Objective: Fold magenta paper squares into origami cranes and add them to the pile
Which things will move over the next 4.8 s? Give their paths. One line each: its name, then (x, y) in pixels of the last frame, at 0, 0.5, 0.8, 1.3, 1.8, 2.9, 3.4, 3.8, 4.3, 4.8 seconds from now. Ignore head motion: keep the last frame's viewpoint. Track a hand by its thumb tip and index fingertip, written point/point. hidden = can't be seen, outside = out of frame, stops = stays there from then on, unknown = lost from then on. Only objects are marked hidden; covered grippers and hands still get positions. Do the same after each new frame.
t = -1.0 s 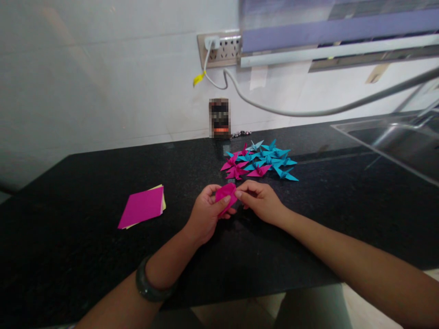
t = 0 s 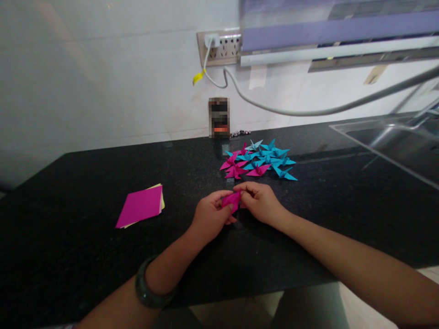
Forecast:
right hand: (241, 193)/(233, 190) (234, 197)/(229, 195) (234, 195)/(229, 192) (233, 196)/(234, 194) (231, 203)/(235, 199) (241, 197)/(233, 197) (240, 188)/(235, 188) (236, 193)/(232, 192) (234, 194)/(231, 194) (232, 193)/(237, 198)

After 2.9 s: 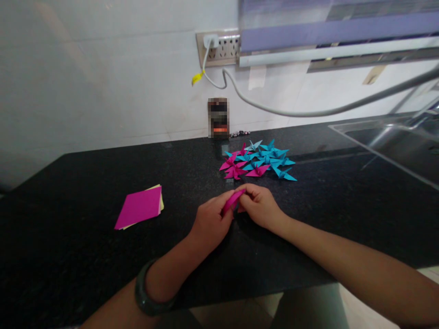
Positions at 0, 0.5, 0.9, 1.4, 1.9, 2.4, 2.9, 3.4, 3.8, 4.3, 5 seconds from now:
left hand: (233, 207)/(237, 191) (233, 201)/(230, 189) (234, 201)/(234, 188) (237, 201)/(233, 187) (238, 201)/(234, 189) (238, 202)/(235, 190) (237, 202)/(234, 192) (237, 203)/(237, 194) (232, 203)/(224, 183) (227, 195)/(228, 196) (230, 196)/(232, 198)
right hand: (241, 197)/(233, 198) (239, 189)/(234, 188) (236, 194)/(231, 193) (233, 194)/(231, 194) (232, 194)/(237, 199) (232, 198)/(235, 198) (236, 194)/(235, 198) (240, 186)/(239, 200) (236, 197)/(239, 199) (231, 193)/(239, 206) (229, 200)/(240, 205)

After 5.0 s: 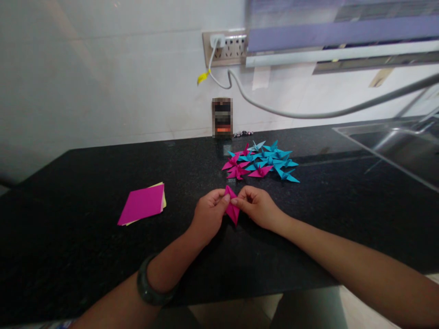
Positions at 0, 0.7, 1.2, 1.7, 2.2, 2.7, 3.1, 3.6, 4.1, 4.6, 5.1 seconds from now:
partly folded magenta paper: (233, 206) (230, 206) (229, 204) (226, 201) (231, 205) (234, 194) (233, 197) (235, 198) (234, 196) stops
left hand: (232, 196)/(235, 198) (231, 195)/(233, 202) (229, 191)/(230, 199) (225, 188)/(227, 195) (228, 191)/(232, 202) (238, 198)/(241, 197) (237, 200)/(240, 197) (242, 207)/(243, 198) (240, 205)/(242, 196) (239, 202)/(239, 191) (236, 201)/(237, 191)
right hand: (232, 200)/(242, 206) (229, 208)/(240, 212) (230, 211)/(241, 216) (234, 217)/(243, 218) (232, 206)/(239, 209) (239, 201)/(242, 204) (238, 200)/(237, 194) (241, 196)/(235, 190) (243, 191)/(235, 184) (242, 194)/(233, 187) (241, 193)/(241, 195)

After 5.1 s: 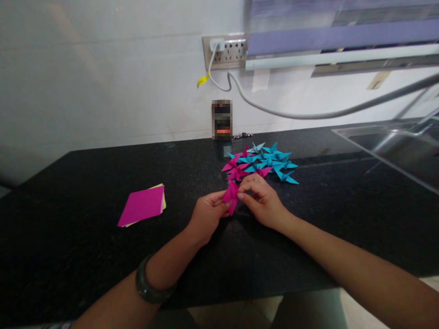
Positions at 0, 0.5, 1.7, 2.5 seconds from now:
left hand: (236, 203)/(236, 192) (240, 204)/(242, 202) (237, 200)/(240, 194) (239, 201)/(241, 196)
right hand: (241, 194)/(240, 196) (238, 196)/(239, 197) (238, 212)/(228, 208) (236, 203)/(231, 201)

